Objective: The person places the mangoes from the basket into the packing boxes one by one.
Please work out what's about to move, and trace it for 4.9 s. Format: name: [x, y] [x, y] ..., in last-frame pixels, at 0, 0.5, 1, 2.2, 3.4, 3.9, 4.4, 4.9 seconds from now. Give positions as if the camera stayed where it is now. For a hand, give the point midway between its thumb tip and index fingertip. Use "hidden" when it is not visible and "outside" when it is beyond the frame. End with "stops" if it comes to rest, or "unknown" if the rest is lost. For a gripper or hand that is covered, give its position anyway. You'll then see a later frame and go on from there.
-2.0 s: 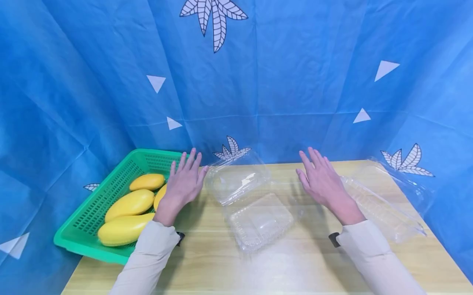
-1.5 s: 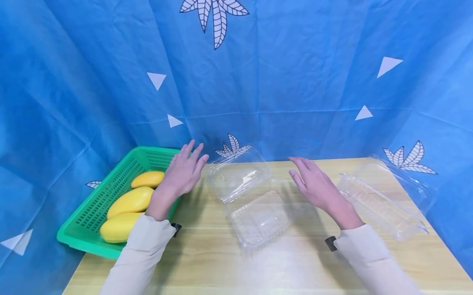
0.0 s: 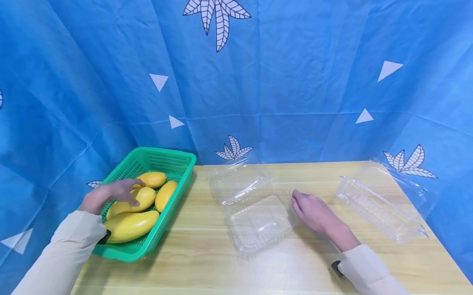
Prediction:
large yellow mango: [132, 202] [131, 201] [131, 202] [157, 184] [204, 178] [211, 180] [221, 183] [234, 189]
left hand: [137, 197] [134, 197] [136, 197] [165, 174] [202, 161] [206, 164] [222, 168] [236, 175]
right hand: [290, 204] [285, 200] [288, 203] [301, 206] [297, 209] [297, 208] [296, 209] [293, 210]

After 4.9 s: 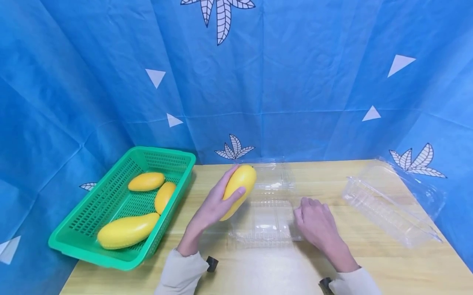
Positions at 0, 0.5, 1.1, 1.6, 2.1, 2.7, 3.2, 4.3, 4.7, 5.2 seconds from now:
large yellow mango: [237, 192] [254, 203] [264, 222] stops
left hand: [238, 176] [260, 201] [271, 219] [269, 224] [266, 223] [266, 222] [249, 202] [159, 153] [154, 165] [151, 177]

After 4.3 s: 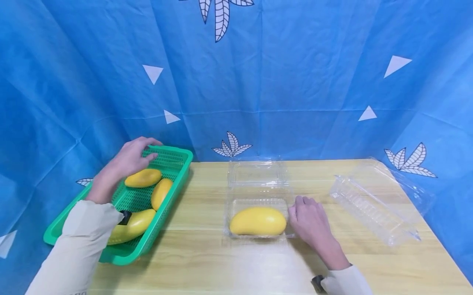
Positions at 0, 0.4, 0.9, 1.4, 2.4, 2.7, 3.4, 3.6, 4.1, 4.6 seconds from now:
small orange-yellow mango: [143, 178] [143, 178] [144, 178] [144, 179] [144, 170] [156, 159] [182, 152] [191, 159] [211, 167] [231, 180]
left hand: [156, 150] [150, 162] [148, 174] [146, 177] [146, 157] [157, 144] [183, 133] [189, 139] [210, 155] [235, 169]

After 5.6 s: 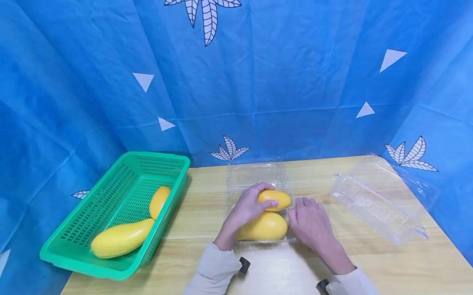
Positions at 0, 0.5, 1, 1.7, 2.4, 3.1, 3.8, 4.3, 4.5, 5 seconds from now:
clear plastic clamshell box: [259, 221] [258, 222] [257, 222] [258, 222] [257, 221] [258, 220] [258, 221] [257, 216] [257, 214] [258, 211]
left hand: [274, 195] [277, 201] [272, 200] [268, 204] [217, 176] [224, 182] [224, 177] [224, 174] [225, 175] [226, 188]
right hand: [292, 213] [293, 213] [293, 213] [293, 214] [293, 214] [294, 213] [293, 213] [291, 210] [291, 209] [287, 199]

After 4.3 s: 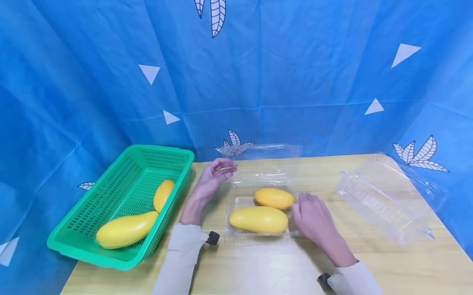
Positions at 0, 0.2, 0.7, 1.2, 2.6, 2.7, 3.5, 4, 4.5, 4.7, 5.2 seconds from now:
left hand: [228, 170] [229, 171] [230, 184] [229, 191] [241, 189] [250, 198] [298, 252] [294, 236] [295, 232] [296, 232] [292, 230]
right hand: [296, 208] [295, 206] [291, 197] [301, 206] [300, 232] [301, 232] [299, 232] [300, 233] [301, 232] stops

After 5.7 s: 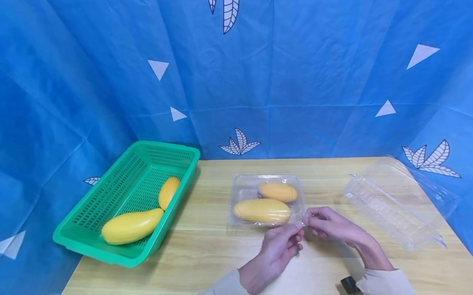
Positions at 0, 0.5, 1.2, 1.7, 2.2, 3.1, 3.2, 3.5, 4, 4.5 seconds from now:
clear plastic clamshell box: [267, 202] [268, 199] [275, 190] [278, 187] stops
left hand: [299, 228] [290, 223] [270, 214] [250, 209] [244, 202] [244, 201] [243, 200] [243, 201] stops
right hand: [304, 226] [303, 221] [309, 211] [312, 209] [312, 202] [265, 210] [261, 209] [253, 207] [246, 205] [243, 206]

